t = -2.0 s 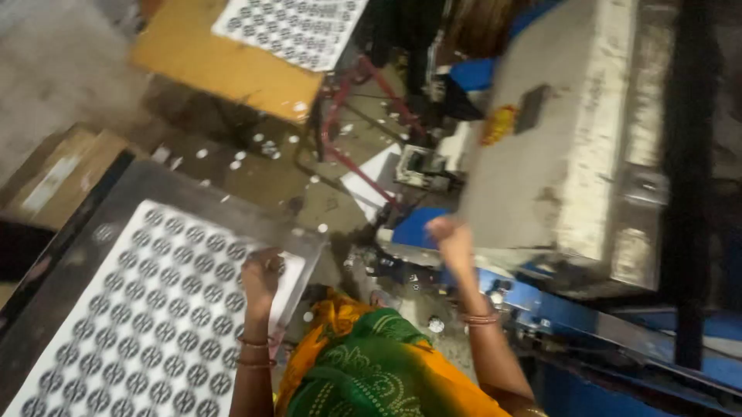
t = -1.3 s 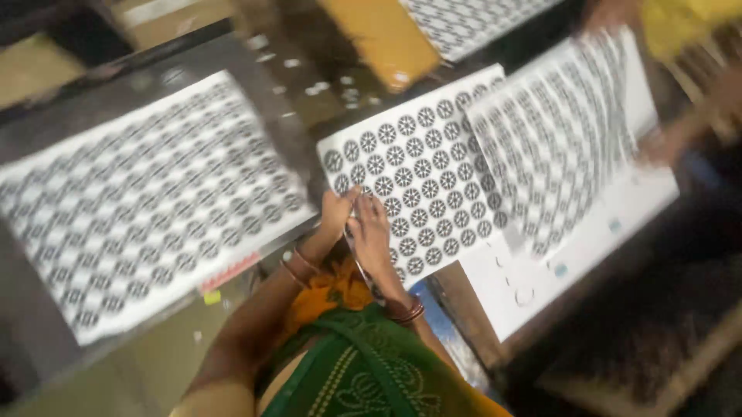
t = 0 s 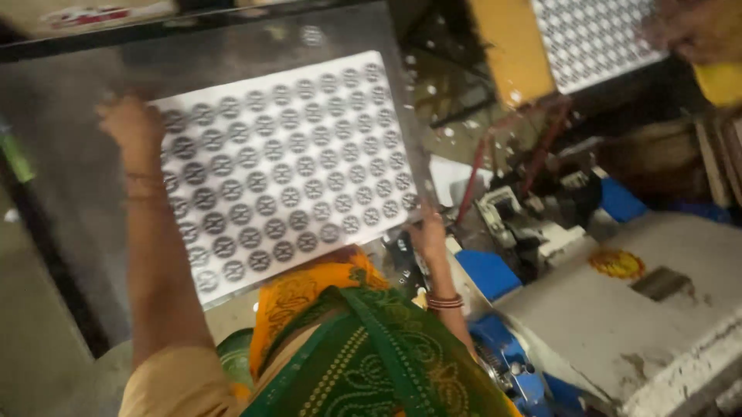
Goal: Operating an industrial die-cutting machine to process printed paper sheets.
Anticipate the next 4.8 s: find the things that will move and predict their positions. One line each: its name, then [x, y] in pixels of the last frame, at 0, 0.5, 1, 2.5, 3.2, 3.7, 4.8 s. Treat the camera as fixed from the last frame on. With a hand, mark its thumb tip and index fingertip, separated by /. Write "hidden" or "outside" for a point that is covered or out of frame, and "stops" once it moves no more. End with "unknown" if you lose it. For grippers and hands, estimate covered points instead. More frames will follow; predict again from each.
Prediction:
white sheet printed with black circles: [290, 176] [319, 152] [319, 152] hidden hidden hidden hidden
white sheet printed with black circles: hidden hidden [636, 267] [271, 178] [242, 153] [242, 153] hidden
white sheet printed with black circles: [597, 37] [597, 37] [597, 37] hidden hidden [517, 186] [261, 172]
left hand: [146, 107]/[134, 94] [417, 168]/[425, 151] [485, 236]/[490, 225] [152, 108]/[125, 87] [462, 196]/[467, 182] [433, 170]/[432, 160] [123, 99]/[122, 91]
right hand: [405, 228]/[423, 197] [626, 341]/[626, 338] [595, 254]/[606, 252] [400, 228]/[422, 196] outside/[741, 379] [452, 224]/[466, 200] [389, 226]/[411, 194]

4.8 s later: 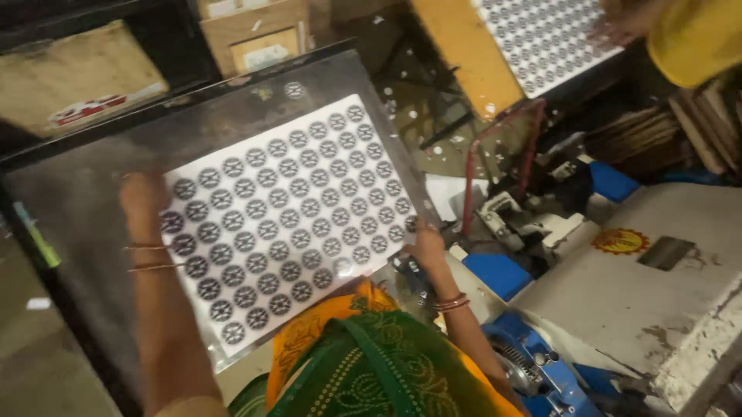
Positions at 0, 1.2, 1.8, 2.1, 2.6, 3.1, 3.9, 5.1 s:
white sheet printed with black circles: [288, 220] [332, 223] hidden hidden hidden hidden hidden hidden
white sheet printed with black circles: hidden [594, 229] [287, 220] [269, 226] [274, 229] [259, 228] [259, 228] hidden
white sheet printed with black circles: [547, 37] [547, 37] [547, 37] hidden hidden hidden [483, 201] [282, 233]
left hand: [157, 178]/[154, 170] [511, 252]/[510, 237] [196, 236]/[183, 230] [132, 214]/[92, 211] [145, 176]/[135, 179] [407, 202]/[406, 185] [412, 203]/[405, 208] [156, 179]/[141, 178]
right hand: [405, 249]/[419, 216] [564, 233]/[555, 226] [381, 249]/[378, 232] [383, 247]/[394, 202] [396, 258]/[409, 231] [600, 307]/[588, 301] [461, 257]/[461, 235] [403, 263]/[415, 231]

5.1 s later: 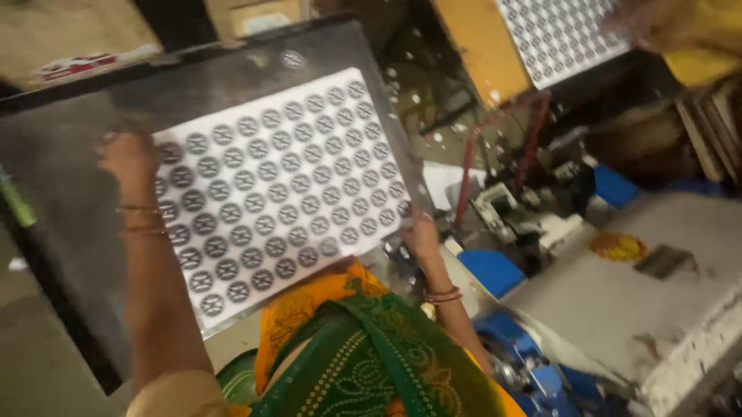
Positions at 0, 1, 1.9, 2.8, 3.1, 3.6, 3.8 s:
white sheet printed with black circles: [282, 195] [296, 200] hidden hidden hidden hidden hidden
white sheet printed with black circles: hidden [645, 249] [225, 230] [273, 224] stops
white sheet printed with black circles: [565, 37] [565, 37] hidden hidden hidden [513, 209] [410, 190]
left hand: [149, 134]/[133, 133] [478, 231]/[480, 216] [103, 205]/[67, 205] [341, 187]/[338, 172] [411, 205]/[413, 187] [465, 211]/[458, 199] [312, 176]/[306, 170]
right hand: [400, 229]/[414, 198] [578, 222]/[597, 226] [352, 251]/[366, 206] [467, 263]/[465, 260] [718, 359]/[695, 348] [485, 229]/[493, 209] [433, 242]/[432, 224]

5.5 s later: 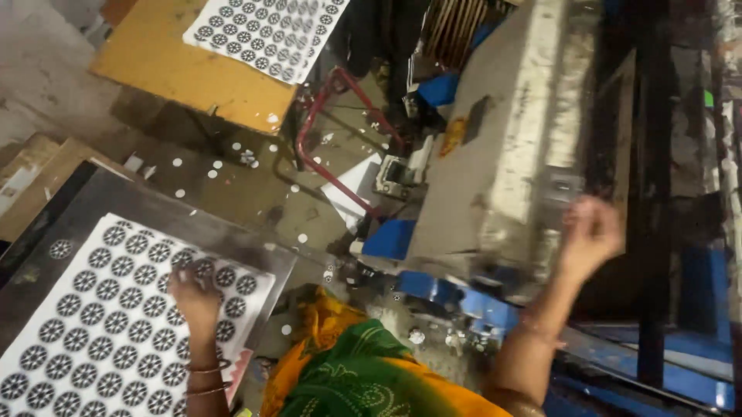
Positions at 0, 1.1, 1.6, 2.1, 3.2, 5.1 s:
white sheet printed with black circles: hidden [131, 338] [86, 393] [98, 352] [55, 378] hidden
white sheet printed with black circles: [267, 30] [267, 30] hidden hidden [289, 211] [108, 379]
right hand: [570, 201]/[566, 200] [261, 297]/[254, 272] [273, 302]/[261, 269] [264, 292]/[265, 272] [262, 288]/[257, 258] [541, 181]/[534, 178]

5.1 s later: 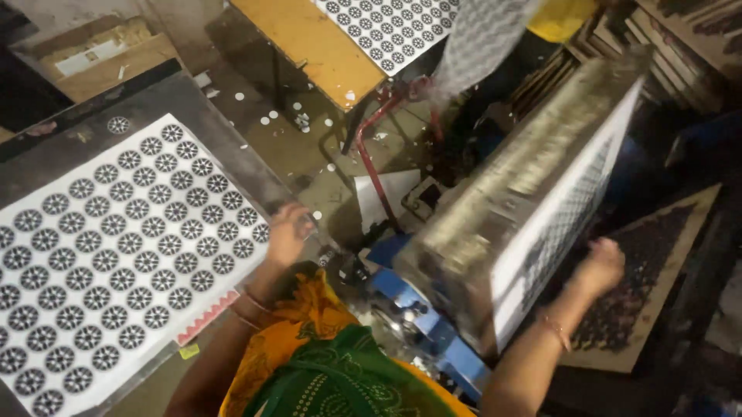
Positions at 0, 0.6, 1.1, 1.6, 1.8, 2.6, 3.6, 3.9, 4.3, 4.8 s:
white sheet printed with black circles: [562, 226] [291, 199] [79, 287] [120, 280] [85, 283] [114, 294] hidden hidden hidden hidden
white sheet printed with black circles: [487, 41] [487, 41] hidden hidden hidden [530, 229] [87, 329] [119, 328] [74, 325] [115, 339]
left hand: [305, 224]/[302, 210] [213, 218]/[210, 212] outside outside [6, 247]/outside [334, 266]/[336, 253] [6, 337]/outside [34, 291]/[32, 289] [17, 290]/outside [236, 257]/[225, 240]
right hand: [594, 245]/[587, 240] [290, 255]/[292, 235] [218, 286]/[217, 237] [272, 279]/[278, 243] [272, 278]/[282, 248] [497, 239]/[515, 235] [252, 289]/[252, 255] [303, 296]/[293, 259] [298, 285]/[296, 262] [629, 353]/[615, 351]

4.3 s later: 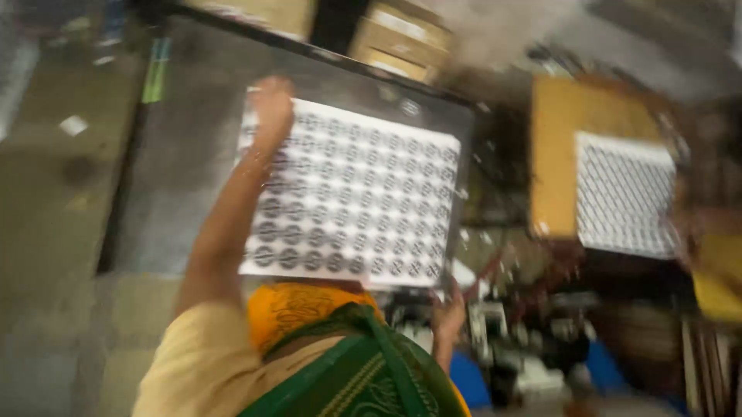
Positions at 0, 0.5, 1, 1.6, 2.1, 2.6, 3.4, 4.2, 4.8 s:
white sheet printed with black circles: [354, 191] [431, 255] [431, 255] hidden hidden hidden hidden hidden hidden
white sheet printed with black circles: hidden hidden [508, 330] [323, 183] [329, 204] [315, 173] [315, 173] hidden hidden
white sheet printed with black circles: [626, 195] [626, 195] [626, 195] [626, 195] hidden hidden [570, 416] [320, 186] [328, 194]
left hand: [295, 110]/[287, 93] [437, 242]/[444, 224] [476, 305]/[475, 298] [244, 119]/[239, 110] [260, 102]/[256, 99] [379, 185]/[379, 170] [495, 343]/[500, 336] [227, 121]/[216, 109] [260, 94]/[256, 83]
right hand: [434, 296]/[452, 282] outside [496, 338]/[520, 337] [386, 262]/[398, 246] [407, 296]/[438, 276] [449, 337]/[459, 329] [545, 387]/[561, 398] [381, 264]/[406, 243] [406, 292]/[432, 276]

